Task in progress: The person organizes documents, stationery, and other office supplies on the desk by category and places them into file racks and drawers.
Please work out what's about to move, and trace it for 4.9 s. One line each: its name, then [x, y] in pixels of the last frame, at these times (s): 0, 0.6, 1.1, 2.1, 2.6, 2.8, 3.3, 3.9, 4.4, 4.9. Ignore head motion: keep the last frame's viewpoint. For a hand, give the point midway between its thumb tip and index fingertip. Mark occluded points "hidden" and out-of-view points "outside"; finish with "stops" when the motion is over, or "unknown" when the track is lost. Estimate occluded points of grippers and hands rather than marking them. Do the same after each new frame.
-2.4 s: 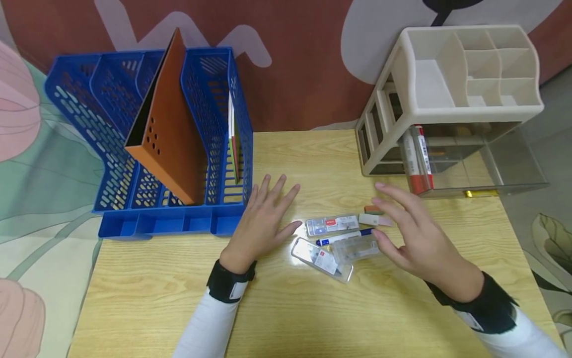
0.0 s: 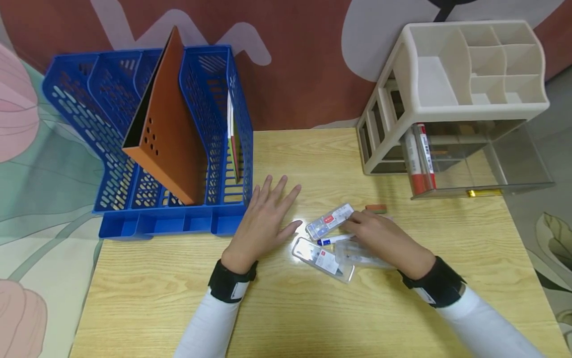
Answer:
blue and white marker: [341, 238] [341, 234] [346, 228] [395, 210] [454, 190] [458, 188] [474, 182] [482, 157] [463, 154] [455, 157]
right hand: [351, 235] [351, 233] [354, 230] [394, 212] [454, 189] [459, 184] [474, 168] [476, 145] [460, 144] [451, 148]

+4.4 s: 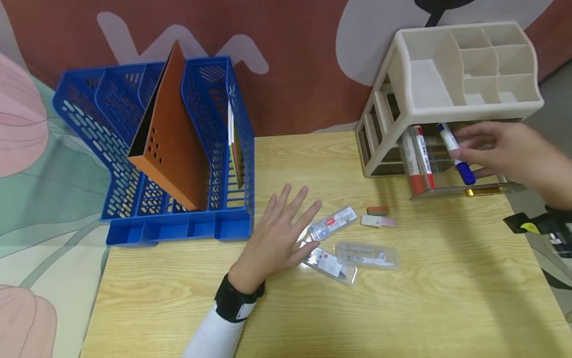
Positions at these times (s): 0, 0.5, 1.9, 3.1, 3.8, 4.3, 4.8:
blue and white marker: [456, 154] [448, 157] [441, 151] [441, 151] [441, 151] hidden hidden
clear top drawer with gold handle: [460, 169] [460, 169] [460, 169] [477, 158] [464, 144] [459, 132] [457, 130]
right hand: [458, 144] [448, 148] [521, 196] [495, 189] [483, 154] [472, 138] [468, 144]

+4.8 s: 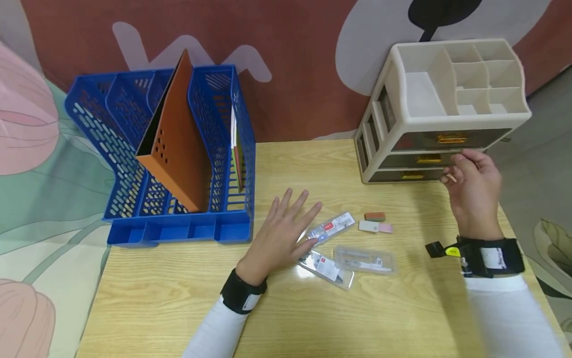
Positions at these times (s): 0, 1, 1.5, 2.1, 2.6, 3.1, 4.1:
clear middle drawer with gold handle: [420, 160] [422, 161] [436, 173] [438, 179] [440, 187] stops
left hand: [321, 222] [344, 237] [342, 235] [331, 224] unknown
right hand: [461, 153] [439, 157] [449, 180] unknown

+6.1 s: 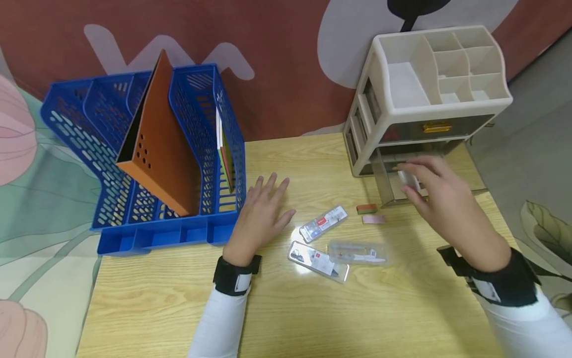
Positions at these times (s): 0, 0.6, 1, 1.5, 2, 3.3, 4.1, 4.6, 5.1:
white eraser: [408, 179] [407, 173] [405, 170] [400, 168] stops
left hand: [294, 195] [291, 195] [296, 199] [296, 200] [293, 200] [299, 203] [304, 206] [311, 212] [318, 216]
right hand: [403, 178] [404, 172] [403, 172] [397, 171] [398, 166] [364, 224] [358, 232] [364, 215] [361, 217]

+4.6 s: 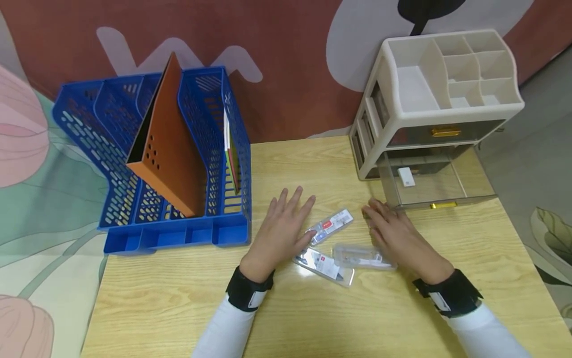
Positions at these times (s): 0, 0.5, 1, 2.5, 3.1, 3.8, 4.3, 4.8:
right hand: [370, 219] [367, 221] [366, 224] [378, 223] [423, 177] [423, 175] [422, 175] [425, 171]

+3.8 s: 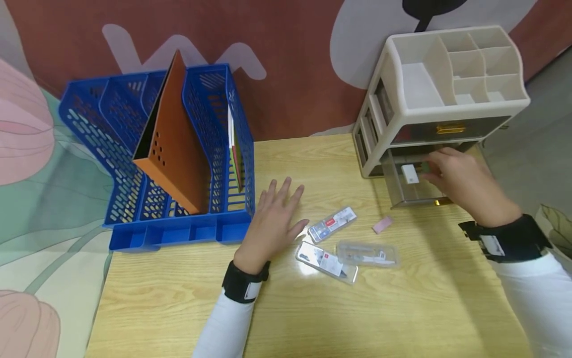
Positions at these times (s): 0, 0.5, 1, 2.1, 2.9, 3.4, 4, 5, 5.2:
pink eraser: [382, 225] [382, 225] [382, 225] hidden hidden hidden hidden [388, 209] [397, 198]
right hand: [427, 172] [426, 172] [429, 168] [374, 229] [385, 232] [381, 231] [376, 237] [397, 216] [407, 206]

